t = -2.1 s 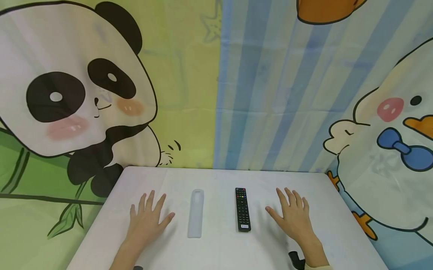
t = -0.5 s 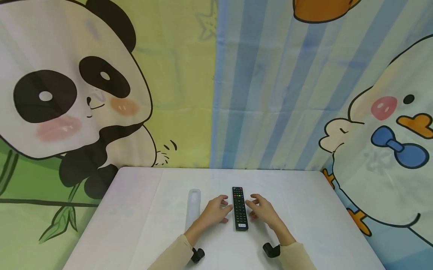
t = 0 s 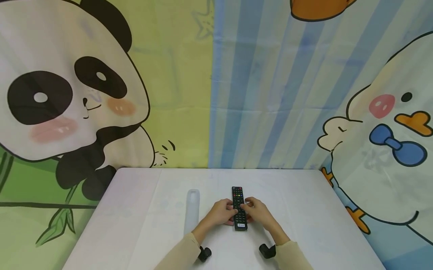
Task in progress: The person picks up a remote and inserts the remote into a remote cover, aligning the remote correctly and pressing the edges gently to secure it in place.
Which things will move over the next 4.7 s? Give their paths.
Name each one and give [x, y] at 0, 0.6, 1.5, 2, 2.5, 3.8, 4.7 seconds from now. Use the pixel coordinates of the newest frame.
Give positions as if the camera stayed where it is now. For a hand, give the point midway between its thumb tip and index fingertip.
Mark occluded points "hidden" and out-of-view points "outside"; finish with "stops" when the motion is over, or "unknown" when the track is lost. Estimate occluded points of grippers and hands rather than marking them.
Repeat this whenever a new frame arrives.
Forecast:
black remote control: [239, 208] [237, 208] [217, 203] [218, 194] [219, 192] [219, 198] [220, 200]
left hand: [234, 208] [232, 208] [211, 203] [209, 201] [210, 199] [214, 198] [214, 199]
right hand: [241, 204] [239, 205] [219, 201] [218, 194] [220, 193] [226, 193] [221, 193]

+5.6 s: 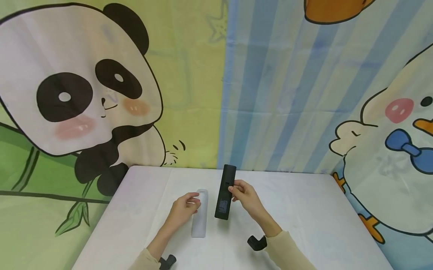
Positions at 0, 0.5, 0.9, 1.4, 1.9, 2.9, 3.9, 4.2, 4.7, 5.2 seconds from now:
black remote control: [225, 192] [218, 179] [215, 179] [212, 180] [208, 182] [218, 181] [226, 185] [227, 183] [215, 175] [215, 176]
translucent silicone remote cover: [200, 213] [200, 213] [200, 213] [199, 213] [200, 213] [204, 217] [217, 226] [218, 225] [221, 218] [219, 216]
left hand: [198, 200] [193, 200] [194, 200] [194, 200] [195, 200] [204, 196] [218, 204] [218, 202] [214, 196] [217, 196]
right hand: [227, 187] [219, 175] [216, 175] [213, 176] [209, 180] [219, 178] [227, 181] [228, 179] [226, 201] [224, 202]

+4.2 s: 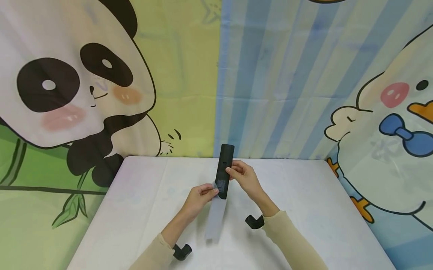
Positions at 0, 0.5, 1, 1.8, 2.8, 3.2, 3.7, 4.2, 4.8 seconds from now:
black remote control: [224, 171] [212, 163] [212, 164] [215, 164] [215, 160] [221, 165] [225, 171] [222, 175] [220, 177]
translucent silicone remote cover: [216, 212] [219, 205] [216, 203] [217, 201] [219, 203] [218, 206] [221, 219] [218, 217] [217, 212]
right hand: [225, 167] [223, 189] [222, 190] [225, 190] [227, 187] [226, 179] [224, 173] [221, 177] [219, 178]

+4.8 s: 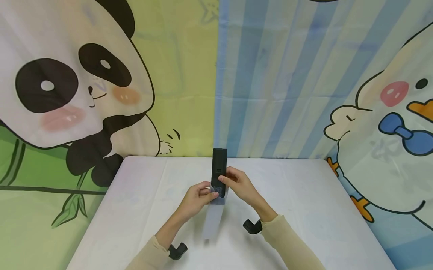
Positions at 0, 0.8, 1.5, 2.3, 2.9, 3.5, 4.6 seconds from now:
black remote control: [219, 176] [219, 174] [219, 179] [218, 181] [215, 177] [215, 186] [215, 189]
left hand: [217, 191] [217, 190] [216, 192] [215, 188] [212, 184] [209, 173] [210, 176]
right hand: [218, 178] [224, 181] [217, 171] [217, 174] [221, 182] [224, 193] [221, 185]

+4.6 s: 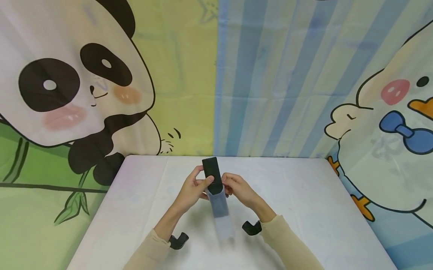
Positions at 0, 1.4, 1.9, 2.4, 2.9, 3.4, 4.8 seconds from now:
black remote control: [215, 187] [217, 189] [217, 196] [216, 191] [216, 191] [214, 194] [217, 195]
left hand: [210, 174] [210, 183] [212, 176] [210, 171] [210, 171] [208, 174] [206, 185]
right hand: [221, 183] [220, 175] [219, 180] [223, 186] [221, 179] [219, 178] [217, 173]

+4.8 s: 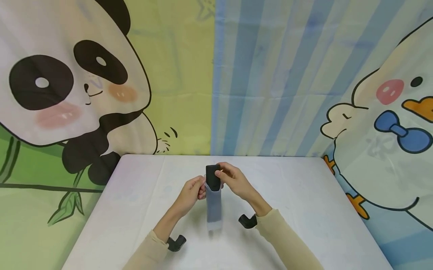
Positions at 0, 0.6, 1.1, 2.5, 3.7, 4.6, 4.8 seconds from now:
black remote control: [214, 194] [211, 193] [212, 194] [217, 200] [212, 198] [212, 184] [211, 184]
translucent silicone remote cover: [214, 203] [211, 199] [212, 199] [217, 204] [212, 200] [212, 186] [211, 182]
left hand: [203, 185] [203, 181] [209, 172] [213, 178] [202, 176] [205, 190] [206, 187]
right hand: [213, 172] [213, 175] [219, 181] [217, 172] [210, 173] [211, 180] [210, 187]

